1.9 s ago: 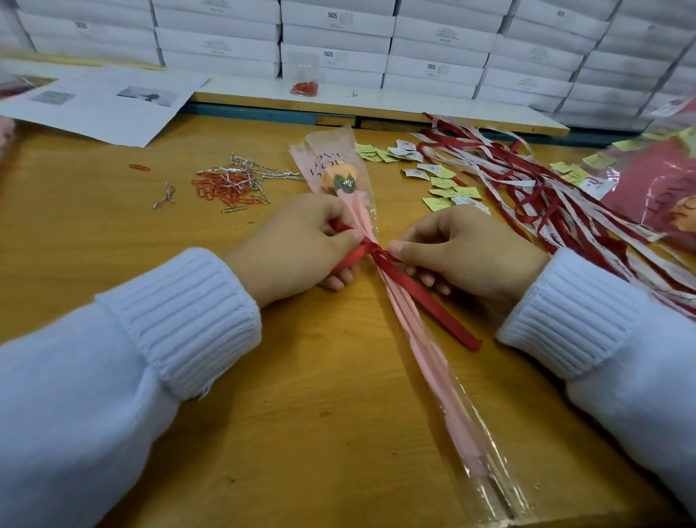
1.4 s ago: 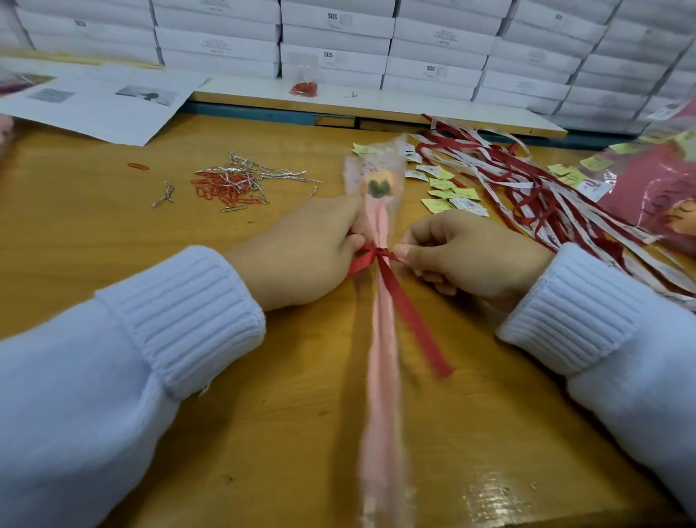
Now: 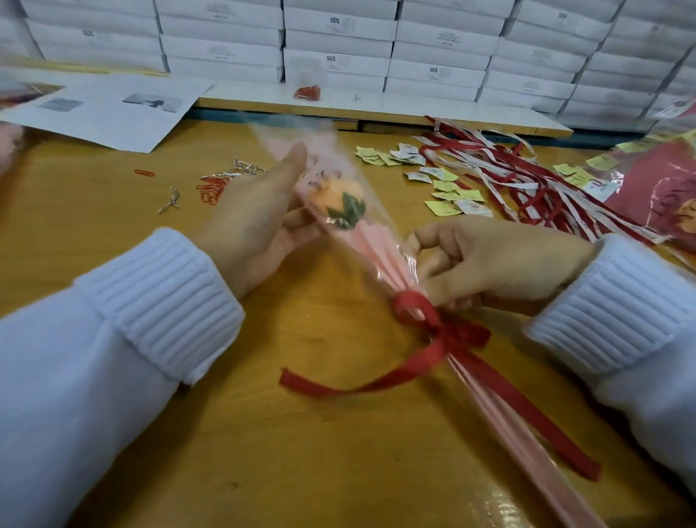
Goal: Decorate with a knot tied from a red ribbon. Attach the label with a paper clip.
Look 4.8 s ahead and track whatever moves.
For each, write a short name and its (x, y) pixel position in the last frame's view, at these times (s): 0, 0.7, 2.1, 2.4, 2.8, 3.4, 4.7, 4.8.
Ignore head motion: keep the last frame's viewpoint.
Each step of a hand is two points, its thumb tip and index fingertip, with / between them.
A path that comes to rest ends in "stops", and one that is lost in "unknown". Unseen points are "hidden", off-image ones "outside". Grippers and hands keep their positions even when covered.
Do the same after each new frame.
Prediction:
orange rose in pink wrapping and clear sleeve: (378, 248) (425, 319) (459, 360) (464, 365) (474, 372) (474, 375) (479, 379) (480, 380)
red ribbon: (444, 333) (499, 452) (584, 522) (597, 526) (396, 493) (388, 494) (396, 508) (397, 509)
yellow handwritten label: hidden hidden (480, 225) (488, 227) (468, 210) (374, 196) (358, 218) (358, 219)
left hand: (310, 153)/(323, 171) (309, 185)/(314, 188) (337, 214)/(338, 205) (339, 212)/(339, 217) (344, 211)/(343, 226) (339, 164)/(360, 215) (344, 191)/(361, 210) (351, 191)/(369, 214)
right hand: (421, 310)/(400, 279) (407, 271)/(406, 279) (456, 217)/(473, 220) (484, 213)/(500, 226) (472, 207)/(465, 190) (382, 199)/(387, 207) (359, 201)/(359, 214) (357, 199)/(360, 211)

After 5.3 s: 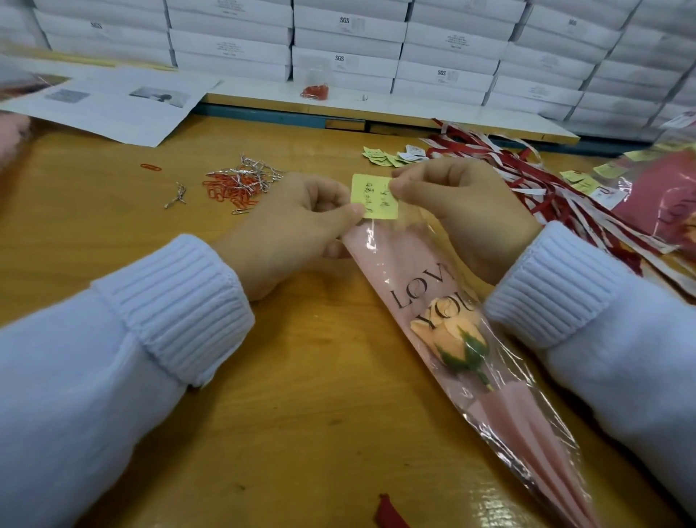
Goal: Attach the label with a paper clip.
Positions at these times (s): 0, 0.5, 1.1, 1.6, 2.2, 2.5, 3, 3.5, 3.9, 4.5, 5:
orange rose in pink wrapping and clear sleeve: (486, 386) (492, 394) stops
red ribbon: (388, 513) (404, 524) (396, 523) (395, 523) (392, 525) (390, 524) (392, 525) stops
yellow handwritten label: (374, 197) (374, 225) (377, 228) (372, 229) (375, 230) (370, 225) (369, 224) (375, 227) stops
red paper clip: hidden hidden hidden hidden hidden hidden hidden hidden hidden (209, 166) (335, 170)
left hand: (366, 208)/(375, 219) (371, 209)/(381, 225) (367, 202)/(381, 224) (366, 208)/(384, 225) (369, 202)/(389, 206) (367, 195)/(370, 197) (371, 190)/(374, 195) (312, 169)/(319, 169) (223, 185)/(210, 204) (194, 163)/(203, 173) (335, 173)/(339, 147)
right hand: (388, 190)/(386, 202) (370, 184)/(367, 191) (380, 199)/(367, 198) (377, 200)/(369, 201) (378, 205)/(381, 213) (378, 202)/(369, 199) (379, 201)/(373, 196) (380, 203)/(372, 204) stops

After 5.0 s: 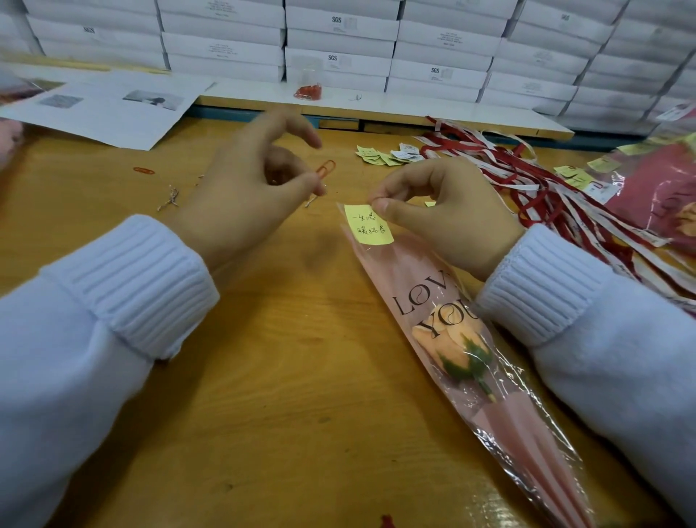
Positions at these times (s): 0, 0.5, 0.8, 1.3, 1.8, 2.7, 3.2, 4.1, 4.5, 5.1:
orange rose in pink wrapping and clear sleeve: (485, 394) (485, 396) (485, 396) (485, 398) (485, 400) (491, 407) (486, 401) (483, 397) (481, 395) (480, 391)
yellow handwritten label: (368, 224) (367, 225) (366, 225) (365, 226) (360, 230) (358, 236) (365, 231) (361, 225) stops
red paper clip: (324, 170) (334, 175) (344, 185) (347, 193) (354, 202) (355, 209) (365, 211) (364, 206) (368, 208) (373, 208)
left hand: (324, 173)/(327, 147) (334, 167)/(339, 151) (341, 173)/(352, 174) (344, 176)/(358, 180) (354, 183)/(365, 184) (361, 189)/(370, 191) (370, 206)/(379, 193) (359, 195)/(355, 176) (358, 201)/(357, 184) (357, 198)/(359, 186)
right hand: (372, 201)/(365, 203) (369, 201)/(363, 203) (369, 201)/(362, 203) (367, 201)/(358, 201) (360, 205)/(362, 188) (357, 211)/(356, 190) (365, 200)/(365, 185) (357, 211)/(352, 198) (353, 216)/(354, 200) (357, 212)/(359, 202)

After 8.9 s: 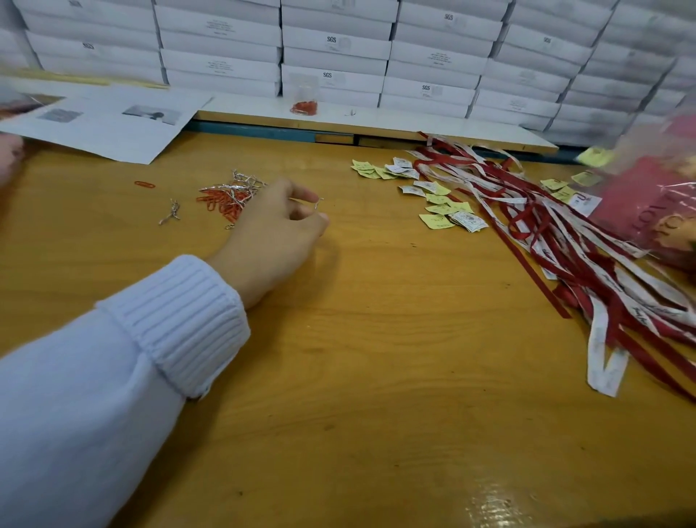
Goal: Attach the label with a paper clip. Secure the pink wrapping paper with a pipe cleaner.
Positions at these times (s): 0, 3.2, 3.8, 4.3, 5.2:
orange rose in pink wrapping and clear sleeve: hidden hidden hidden (265, 227) (378, 244)

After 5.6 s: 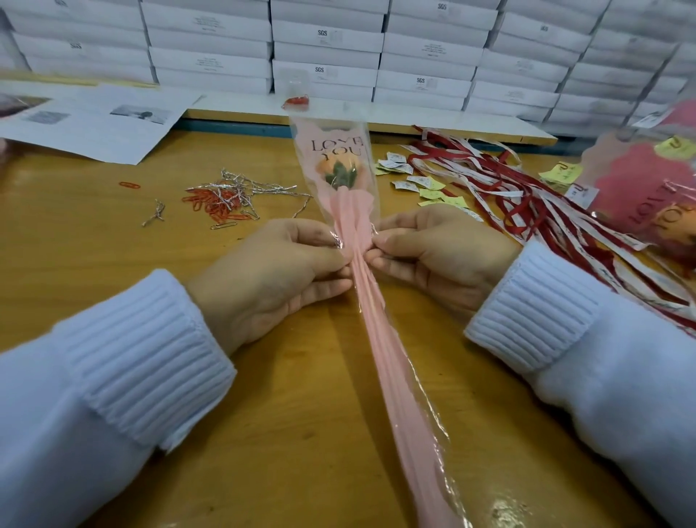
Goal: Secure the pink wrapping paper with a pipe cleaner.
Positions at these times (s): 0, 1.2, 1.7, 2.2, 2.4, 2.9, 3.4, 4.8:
orange rose in pink wrapping and clear sleeve: (356, 245) (361, 251) (357, 239) (360, 255) (360, 254) (370, 249) (375, 236) (360, 245)
silver pipe cleaner twist tie: (303, 205) (303, 205) (303, 205) (303, 205) (303, 205) (303, 205) (304, 199) (364, 240)
left hand: (356, 258)/(360, 250) (359, 262)/(371, 267) (354, 239)/(362, 258) (363, 254)/(363, 272) (360, 256)/(359, 275) (366, 250)/(375, 270) (305, 208)/(304, 214) (349, 232)/(353, 256)
right hand: (367, 241)/(353, 237) (359, 257)/(357, 260) (356, 239)/(353, 244) (359, 257)/(352, 259) (355, 253)/(349, 259) (360, 244)/(359, 255) (366, 240)/(364, 249) (351, 259)/(351, 247)

